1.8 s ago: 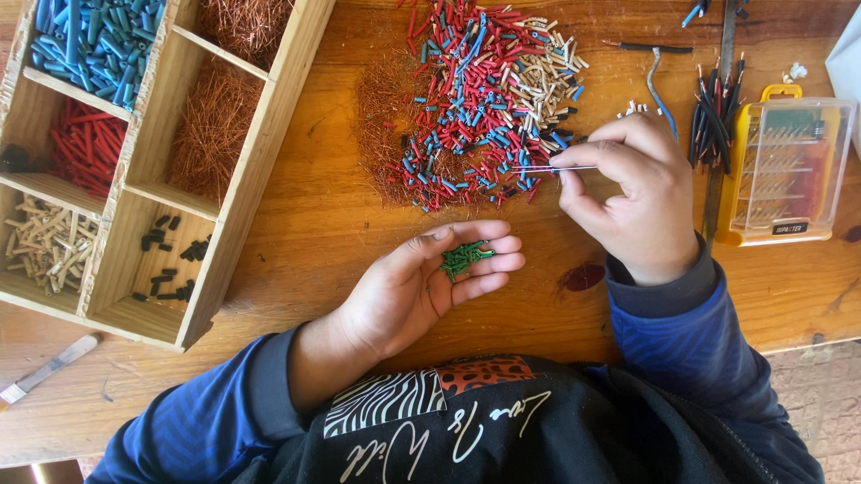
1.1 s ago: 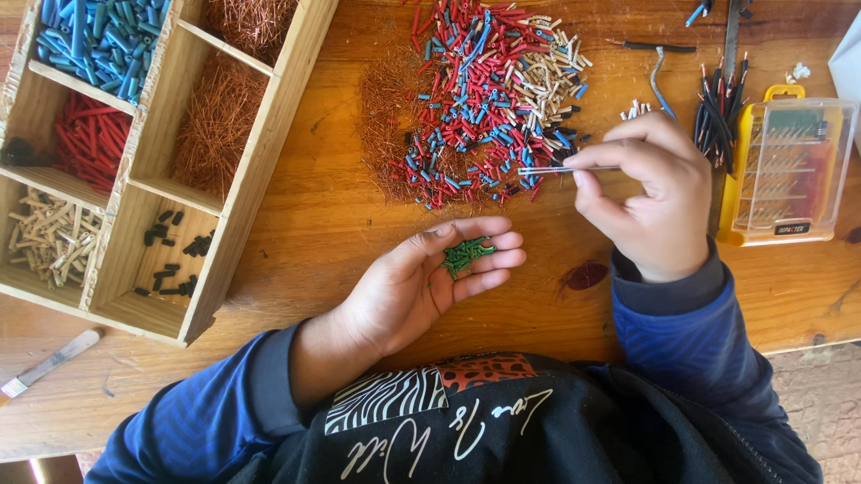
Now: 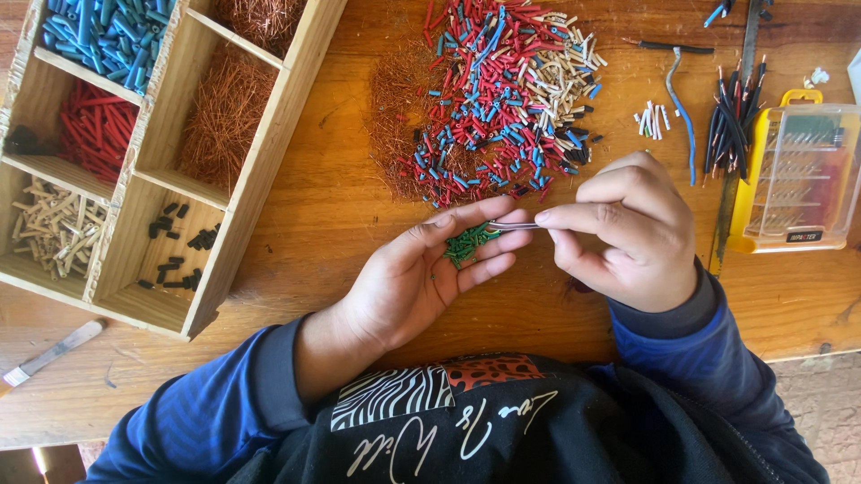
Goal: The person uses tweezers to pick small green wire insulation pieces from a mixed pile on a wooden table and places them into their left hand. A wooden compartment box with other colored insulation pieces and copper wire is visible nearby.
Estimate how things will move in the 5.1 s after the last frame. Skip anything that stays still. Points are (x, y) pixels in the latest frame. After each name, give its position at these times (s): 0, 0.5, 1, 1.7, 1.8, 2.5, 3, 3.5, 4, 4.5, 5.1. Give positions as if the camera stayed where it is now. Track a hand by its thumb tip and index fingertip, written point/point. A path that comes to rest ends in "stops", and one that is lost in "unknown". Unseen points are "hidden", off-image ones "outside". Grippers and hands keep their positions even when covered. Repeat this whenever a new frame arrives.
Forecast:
metal tweezers: (527, 226) (525, 226) (581, 146) (518, 158) (490, 171) (492, 155) (533, 138) (534, 107) (555, 115) (528, 118) (536, 119)
bunch of green insulation pieces: (468, 242) (467, 243) (476, 256) (493, 285) (495, 293) (494, 300) (491, 297) (490, 295) (488, 296) (489, 296) (460, 244)
left hand: (448, 221)/(508, 203) (448, 220)/(507, 202) (459, 229)/(519, 227) (486, 257)/(542, 269) (489, 263)/(544, 280) (491, 270)/(543, 288) (488, 266)/(540, 285) (487, 265)/(537, 283) (486, 267)/(535, 284) (487, 268)/(537, 284) (438, 221)/(499, 212)
right hand: (551, 215)/(543, 213) (553, 214)/(542, 215) (608, 145)/(601, 138) (531, 167)/(526, 157) (511, 183)/(501, 174) (510, 174)/(496, 153) (539, 151)/(530, 116) (562, 127)/(540, 101) (583, 128)/(559, 107) (565, 127)/(533, 112) (570, 133)/(544, 115)

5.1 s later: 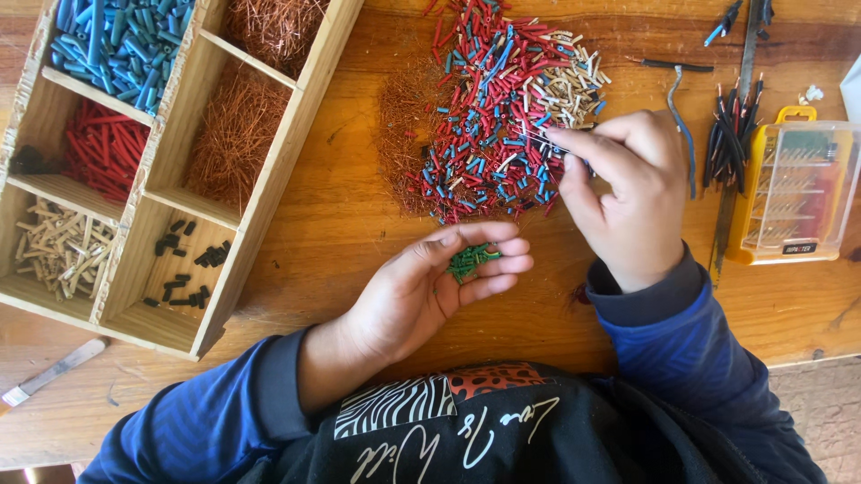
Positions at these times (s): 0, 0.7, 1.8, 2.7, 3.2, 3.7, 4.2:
metal tweezers: (545, 137) (539, 131) (508, 141) (518, 122) (513, 124) (543, 136) (515, 132)
bunch of green insulation pieces: (471, 261) (466, 258) (445, 250) (455, 264) (454, 264) (419, 221) (431, 235)
left hand: (450, 239)/(508, 229) (448, 240)/(505, 227) (425, 231)/(486, 222) (444, 238)/(503, 241) (442, 236)/(501, 240) (397, 203)/(457, 181) (410, 212)/(469, 198)
right hand: (578, 150)/(553, 133) (572, 144)/(549, 128) (544, 136)/(513, 130) (561, 122)/(526, 116) (550, 124)/(518, 117) (562, 143)/(536, 137) (547, 131)/(523, 121)

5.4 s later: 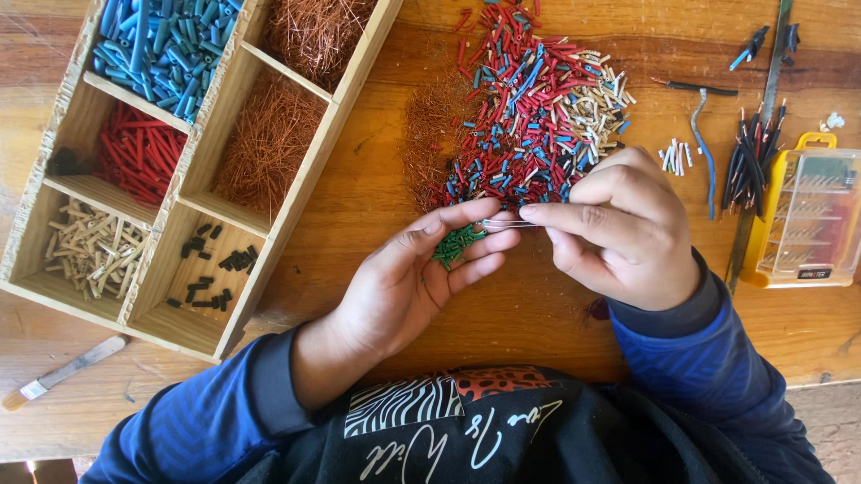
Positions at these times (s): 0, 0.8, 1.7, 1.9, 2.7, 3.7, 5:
metal tweezers: (517, 225) (550, 126) (495, 170) (492, 178) (586, 130) (530, 137) (536, 74)
bunch of green insulation pieces: (456, 243) (463, 253) (465, 260) (468, 261) (473, 270) (476, 274) (465, 263)
left hand: (438, 225)/(494, 205) (443, 235)/(500, 222) (447, 240)/(507, 231) (449, 243)/(510, 234) (461, 247)/(519, 249) (465, 251)/(520, 253) (444, 244)/(505, 231)
right hand: (548, 211)/(526, 211) (562, 144)/(558, 136) (520, 187)/(504, 168) (522, 203)/(503, 183) (615, 139)/(592, 121) (560, 139)/(541, 131) (564, 103)/(547, 69)

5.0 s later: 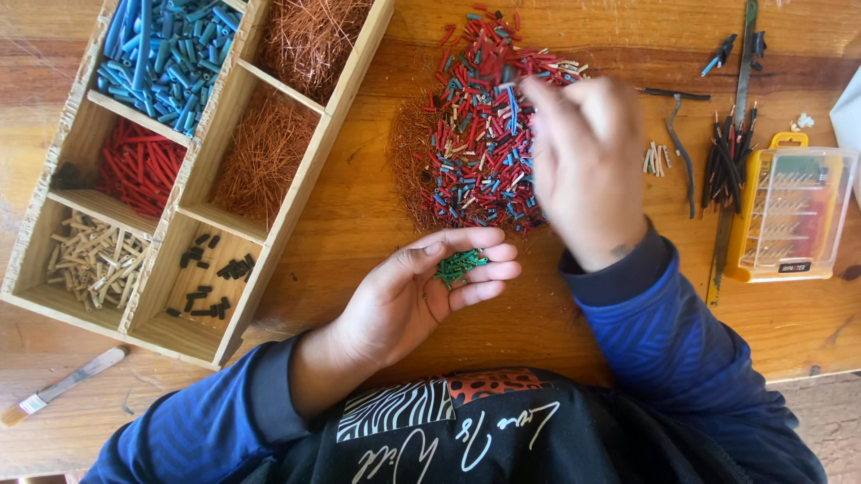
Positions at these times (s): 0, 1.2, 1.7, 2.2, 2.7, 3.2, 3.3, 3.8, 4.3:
metal tweezers: (519, 86) (591, 181) (549, 204) (538, 233) (558, 233) (538, 228) (540, 227) (561, 236) (583, 204)
bunch of green insulation pieces: (459, 266) (486, 296) (435, 263) (399, 250) (385, 268) (390, 286) (392, 286) (388, 286) (262, 238)
left hand: (438, 248)/(497, 235) (463, 265)/(524, 283) (399, 242)/(462, 237) (366, 238)/(418, 214) (358, 252)/(407, 223) (371, 267)/(424, 240) (373, 266)/(426, 242) (368, 266)/(422, 242) (224, 225)/(264, 176)
right hand: (547, 112)/(529, 81) (596, 192)/(589, 164) (570, 234)/(564, 199) (557, 253)/(547, 224) (581, 248)/(566, 228) (557, 235)/(526, 211) (555, 232)/(522, 203) (575, 262)/(534, 194) (586, 237)/(567, 158)

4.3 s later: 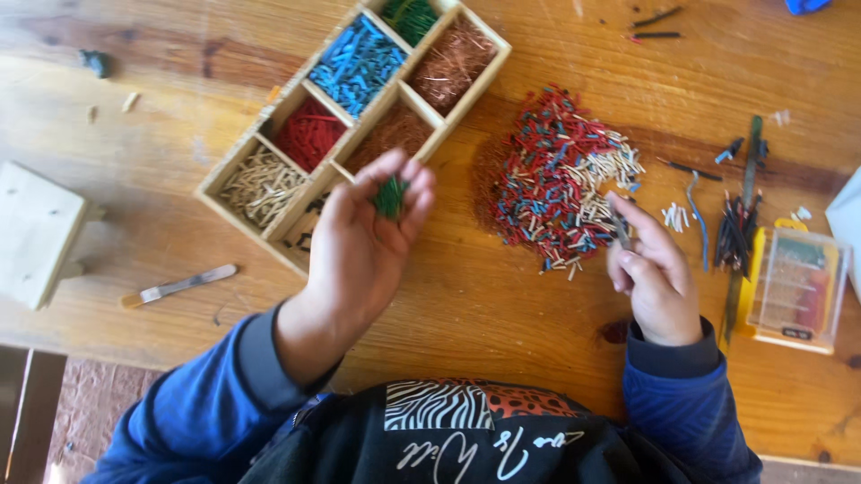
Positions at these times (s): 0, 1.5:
left hand: (372, 179)/(404, 155) outside
right hand: (621, 254)/(611, 193) (638, 260)/(626, 212)

